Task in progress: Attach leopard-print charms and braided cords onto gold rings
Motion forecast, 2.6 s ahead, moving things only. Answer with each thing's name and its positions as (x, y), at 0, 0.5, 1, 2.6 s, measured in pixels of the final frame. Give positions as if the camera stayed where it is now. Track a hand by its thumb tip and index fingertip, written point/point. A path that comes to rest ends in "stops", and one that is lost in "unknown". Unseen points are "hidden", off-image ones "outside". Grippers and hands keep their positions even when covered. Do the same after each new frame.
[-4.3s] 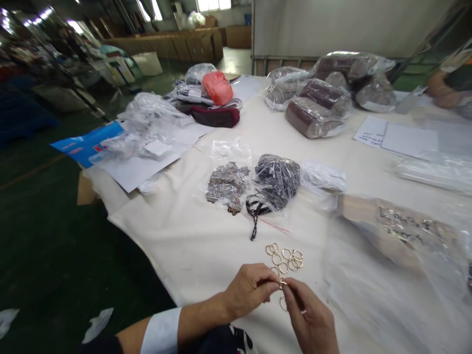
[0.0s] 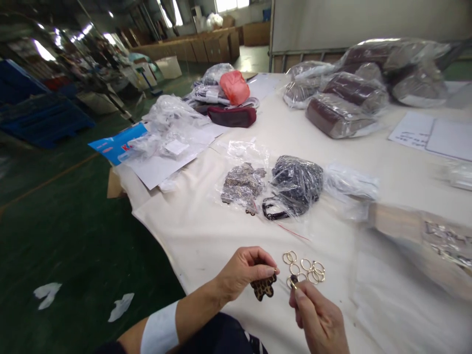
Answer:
gold ring: (293, 285) (291, 292) (283, 284) hidden
left hand: (276, 271)/(273, 267) (282, 292)/(287, 288) (281, 286)/(288, 283) (310, 317)/(309, 313)
right hand: (297, 287)/(296, 311) (291, 294)/(293, 317) (288, 284)/(288, 308) (342, 350)/(337, 336)

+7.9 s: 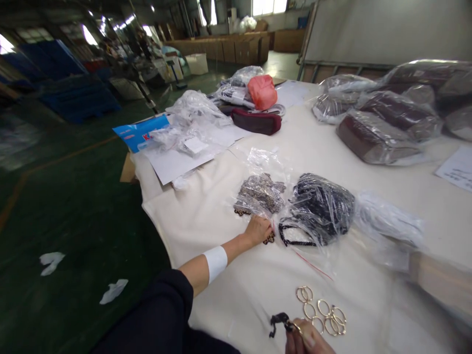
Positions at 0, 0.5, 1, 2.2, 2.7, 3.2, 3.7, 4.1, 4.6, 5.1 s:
gold ring: hidden hidden (320, 347) outside outside outside outside outside outside outside
dark braided cord: hidden hidden (301, 330) (313, 349) (312, 349) outside outside outside outside outside
leopard-print charm: (268, 237) (269, 237) (267, 279) outside outside outside outside outside outside outside
left hand: (271, 228)/(269, 229) (273, 242)/(273, 235) (285, 268)/(278, 261) (306, 345)/(302, 325) outside/(306, 337) outside outside/(286, 346) outside outside outside

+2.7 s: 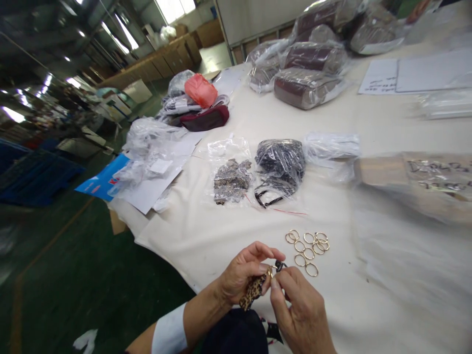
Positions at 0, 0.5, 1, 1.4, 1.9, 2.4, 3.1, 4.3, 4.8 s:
gold ring: (272, 272) (277, 283) (295, 292) (281, 299) (284, 297) (287, 299) (285, 304) (285, 323) hidden
dark braided cord: (280, 265) (294, 275) (287, 288) (299, 282) (305, 286) (306, 290) (302, 287) (301, 296) hidden
leopard-print charm: (254, 290) (261, 308) (270, 303) (271, 311) (268, 314) (271, 313) (267, 300) (270, 309) hidden
left hand: (269, 271)/(270, 259) (275, 285)/(294, 285) (275, 282)/(275, 278) (279, 290)/(273, 288) (278, 301)/(275, 299) (283, 306)/(278, 303) (281, 306)/(283, 305) (281, 324)/(277, 325) (302, 284)/(302, 273)
right hand: (275, 284)/(271, 295) (278, 299)/(274, 300) (296, 298)/(284, 305) (284, 312)/(277, 315) (288, 308)/(284, 313) (289, 312)/(285, 320) (290, 306)/(285, 328) (290, 325)/(289, 351) unknown

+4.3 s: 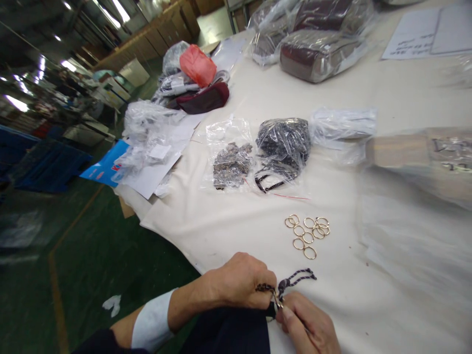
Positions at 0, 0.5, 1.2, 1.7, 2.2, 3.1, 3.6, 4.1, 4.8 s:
gold ring: hidden (301, 246) (297, 246) (286, 253) (285, 255) (293, 262) (291, 261) (294, 261) (298, 264)
left hand: (274, 303)/(271, 303) (298, 267)/(300, 257) (296, 242)/(300, 241) (285, 248)/(285, 240) (281, 250)/(284, 252) (293, 268)/(297, 259) (287, 254)/(290, 259) (293, 254)/(297, 259) (294, 264)/(297, 262)

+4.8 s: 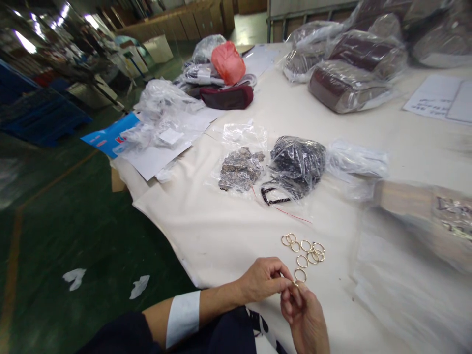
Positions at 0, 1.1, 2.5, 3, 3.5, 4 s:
gold ring: (295, 285) (306, 254) hidden hidden hidden (267, 285)
dark braided cord: (265, 197) (280, 208) hidden hidden hidden (276, 279)
leopard-print charm: (224, 185) (224, 185) (224, 185) (222, 184) (247, 234) (238, 296)
left hand: (288, 284)/(292, 283) (282, 210)/(287, 210) (241, 191)/(243, 184) (238, 184)/(241, 184) (249, 231)/(249, 230) (248, 289)/(253, 286)
right hand: (299, 280)/(297, 301) (304, 256)/(297, 270) unknown

